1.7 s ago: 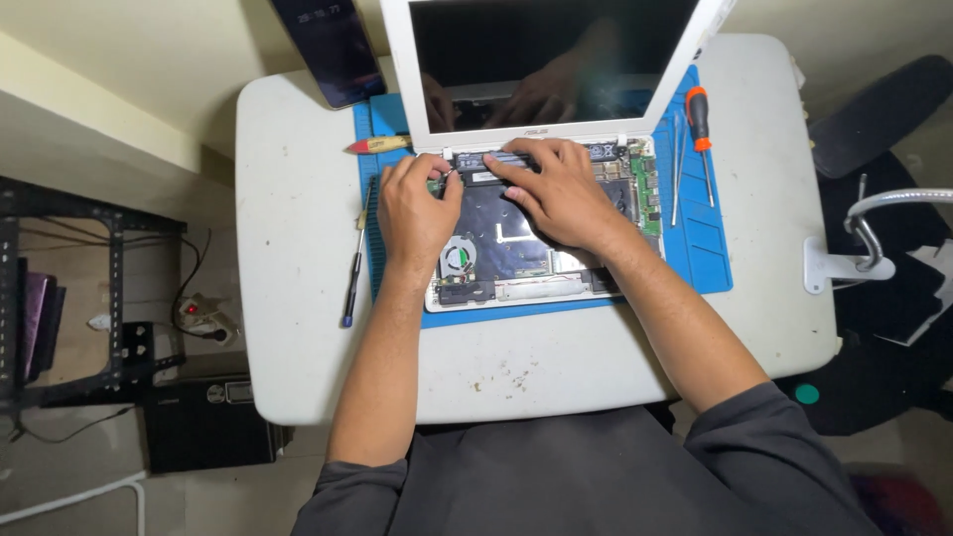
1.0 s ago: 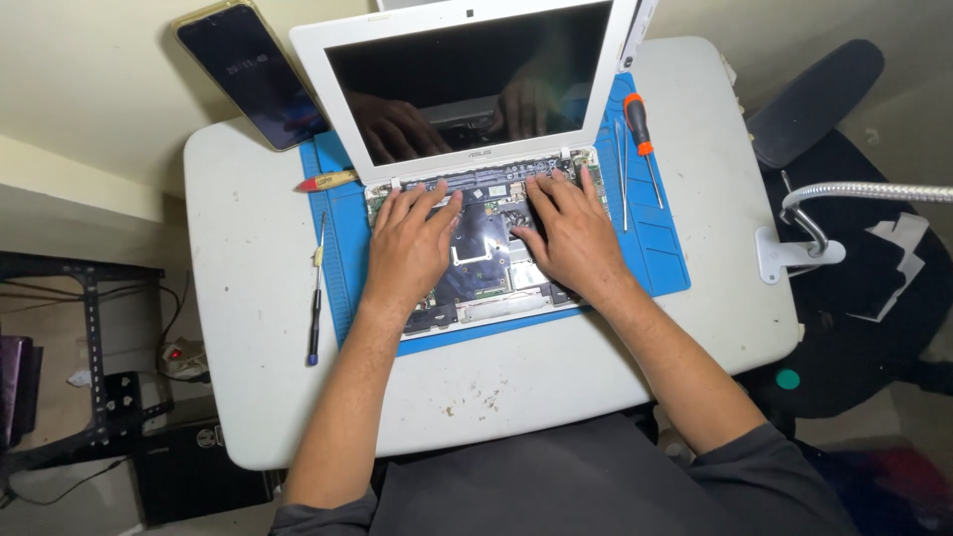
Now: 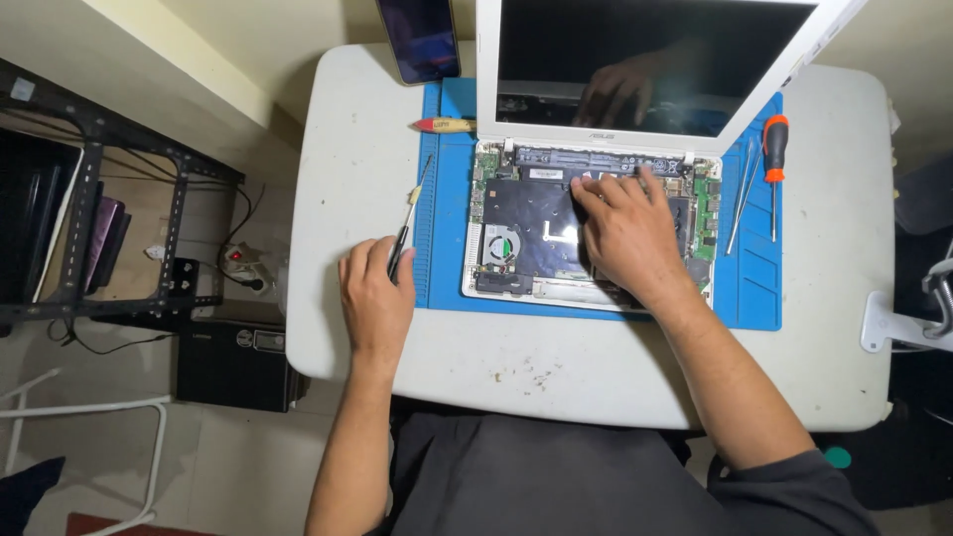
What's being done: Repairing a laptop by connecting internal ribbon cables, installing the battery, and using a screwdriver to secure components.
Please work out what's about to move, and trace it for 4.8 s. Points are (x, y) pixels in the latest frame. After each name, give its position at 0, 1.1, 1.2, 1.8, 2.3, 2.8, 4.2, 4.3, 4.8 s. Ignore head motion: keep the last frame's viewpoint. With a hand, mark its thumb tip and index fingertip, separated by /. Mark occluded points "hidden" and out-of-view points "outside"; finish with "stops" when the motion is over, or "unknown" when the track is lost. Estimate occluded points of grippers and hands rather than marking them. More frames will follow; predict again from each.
blue-capped precision screwdriver: (405, 231) (461, 270) (463, 272) (482, 279) (472, 276) (488, 286) (445, 291) stops
left hand: (411, 252)/(393, 241) (430, 262)/(420, 261) (433, 264)/(423, 261) (455, 272)/(444, 269) (440, 273)/(430, 269) (462, 280)/(448, 278) (403, 287)/(389, 284) stops
right hand: (589, 216)/(572, 191) (531, 278)/(525, 263) (530, 284)/(524, 271) (543, 281)/(536, 282) (561, 279)/(559, 278) (537, 285)/(532, 280) (570, 292)/(575, 295) stops

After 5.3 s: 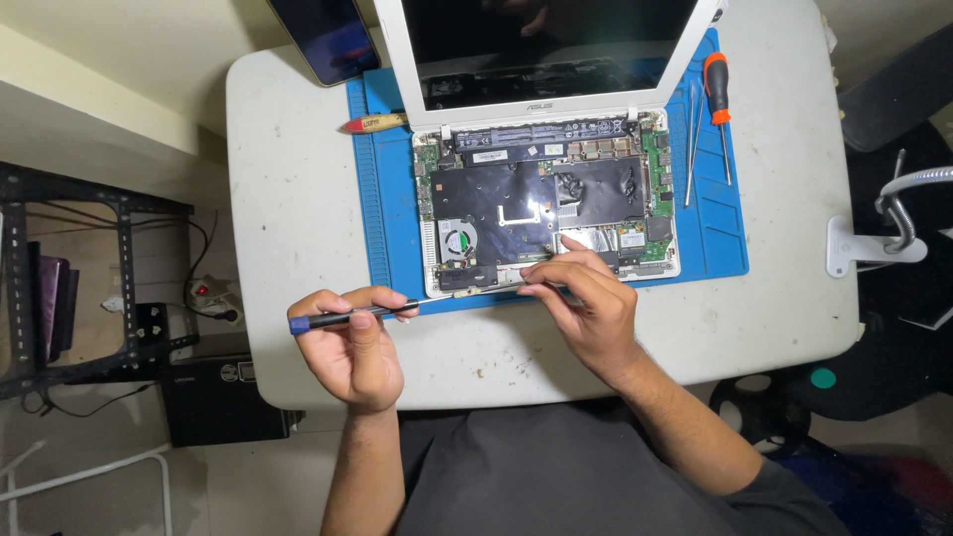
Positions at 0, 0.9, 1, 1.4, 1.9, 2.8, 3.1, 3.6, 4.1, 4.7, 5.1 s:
blue-capped precision screwdriver: (402, 307) (452, 160) (464, 119) (510, 89) (514, 96) (536, 106) (532, 107) hidden hidden (527, 107) (525, 109)
left hand: (354, 313)/(341, 312) (450, 143)/(421, 138) (480, 105)/(445, 109) (536, 76)/(511, 64) (539, 90)/(514, 85) (528, 129)/(558, 62) (560, 105)/(556, 74) (562, 119)/(566, 76) (556, 118)/(567, 81) (536, 112)/(540, 65) (537, 115)/(537, 72)
right hand: (521, 280)/(528, 282) (505, 190)/(507, 180) (494, 176)/(506, 162) (504, 154)/(507, 150) (502, 155)/(506, 152) (521, 134)/(526, 127) (519, 123)/(552, 119) (537, 111)/(553, 98) (526, 120)/(548, 70) (523, 124)/(570, 117) (514, 140)/(561, 93)

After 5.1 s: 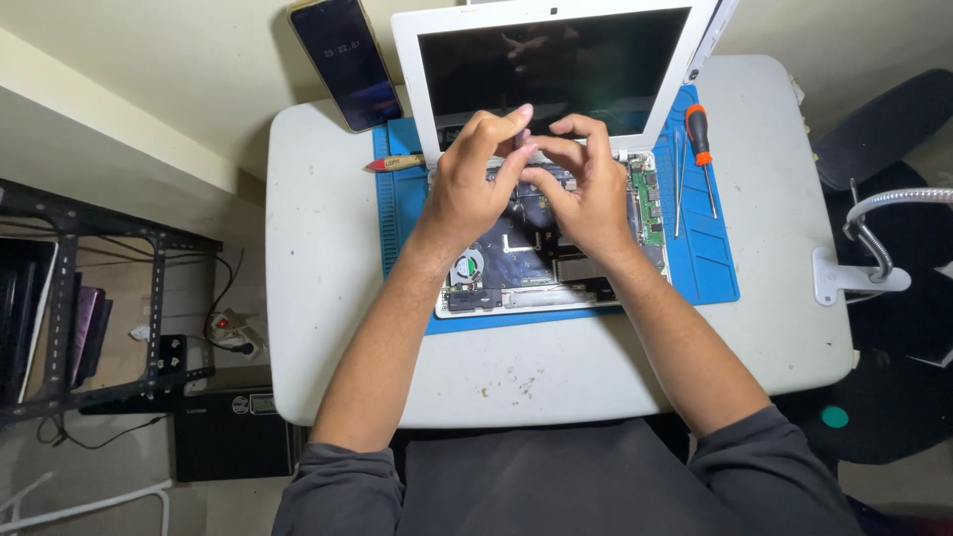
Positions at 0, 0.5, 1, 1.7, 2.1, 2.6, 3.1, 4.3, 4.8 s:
blue-capped precision screwdriver: (524, 143) (487, 256) (451, 326) (447, 335) (454, 337) (454, 330) (452, 325) (466, 315) (578, 236)
left hand: (535, 149)/(534, 113) (475, 242)/(418, 219) (397, 322)/(340, 322) (400, 330)/(348, 331) (412, 335)/(355, 341) (407, 317)/(351, 327) (410, 319)/(358, 318) (427, 316)/(368, 303) (588, 229)/(551, 186)
right hand: (516, 170)/(556, 131) (527, 280)/(528, 269) (560, 318)/(560, 315) (551, 337)/(552, 331) (551, 332)/(552, 327) (562, 330)/(565, 328) (558, 327)/(559, 325) (560, 309)/(560, 309) (606, 263)/(609, 261)

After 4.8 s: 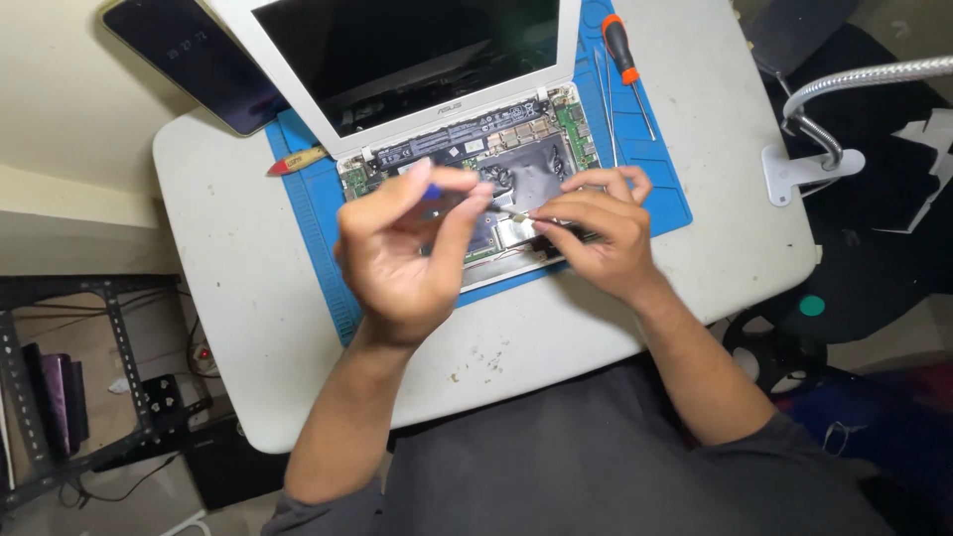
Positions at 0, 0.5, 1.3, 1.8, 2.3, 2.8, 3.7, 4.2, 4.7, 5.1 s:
blue-capped precision screwdriver: (484, 205) (562, 153) (558, 154) (598, 180) (612, 185) (611, 183) (607, 179) (593, 179) (604, 179) (422, 179)
left hand: (481, 202)/(419, 166) (591, 125)/(576, 76) (588, 142)/(574, 97) (596, 176)/(631, 158) (612, 177)/(634, 174) (607, 179)/(627, 174) (604, 175)/(630, 164) (598, 174)/(608, 153) (602, 179)/(610, 169) (403, 173)/(344, 172)
right hand: (532, 223)/(534, 219) (561, 200)/(561, 199) (559, 203)/(561, 201) (585, 190)/(574, 191) (593, 182)/(597, 173) (591, 187)/(617, 147) (582, 190)/(613, 142) (592, 181)/(614, 139) (597, 179)/(623, 176) (574, 196)/(590, 165)

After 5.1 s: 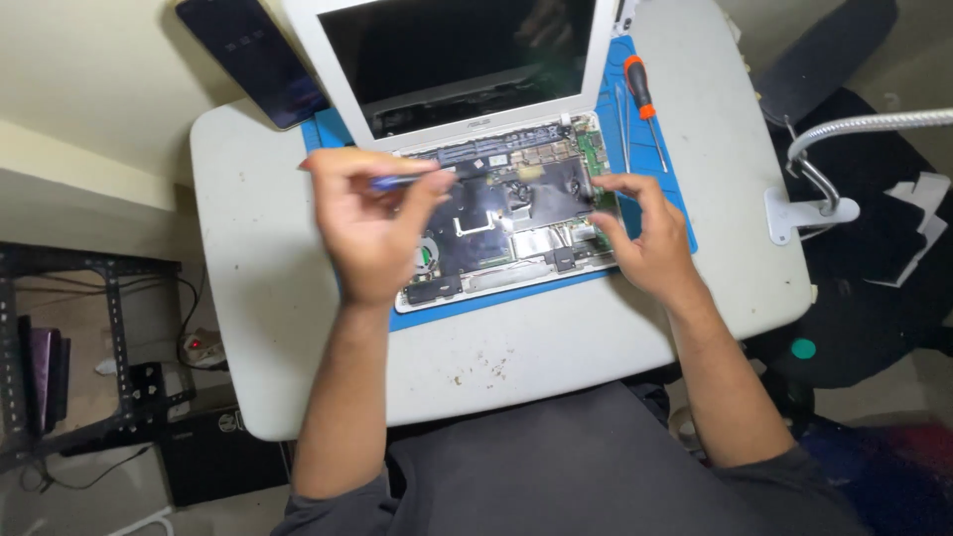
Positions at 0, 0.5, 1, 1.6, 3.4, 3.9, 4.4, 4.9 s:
blue-capped precision screwdriver: (469, 174) (323, 281) (331, 266) hidden (334, 246) stops
white laptop keyboard top cover: hidden hidden hidden hidden hidden (380, 60) (502, 233) (543, 255)
left hand: (447, 171)/(394, 163) (329, 311)/(329, 301) (339, 294)/(333, 288) (351, 156)/(325, 136) unknown
right hand: (591, 213)/(610, 186) (588, 221)/(603, 198) (565, 233)/(574, 212) (514, 300)/(510, 237) (520, 292)/(523, 235) (568, 232)/(584, 176) (719, 154)/(575, 158) (669, 258)/(668, 203)

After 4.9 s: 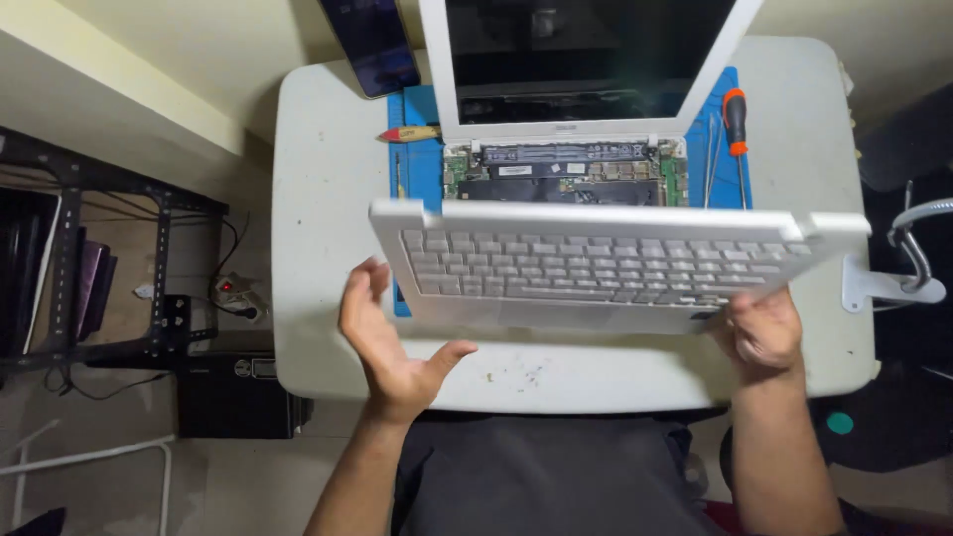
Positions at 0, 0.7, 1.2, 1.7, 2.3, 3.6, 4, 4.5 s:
white laptop keyboard top cover: (603, 268) (608, 372) (604, 365) (600, 373) stops
left hand: (468, 348)/(361, 278) (474, 356)/(481, 354) (469, 298)/(488, 276) (517, 280)/(519, 282) (541, 272)/(534, 262) (541, 261)/(540, 260) (545, 260)/(537, 256) (551, 263)/(542, 255)
right hand: (738, 297)/(747, 242) (768, 403)/(716, 368) (749, 377)/(705, 356) (744, 382)/(700, 365) (733, 377)/(698, 364) (691, 372)/(694, 366) stops

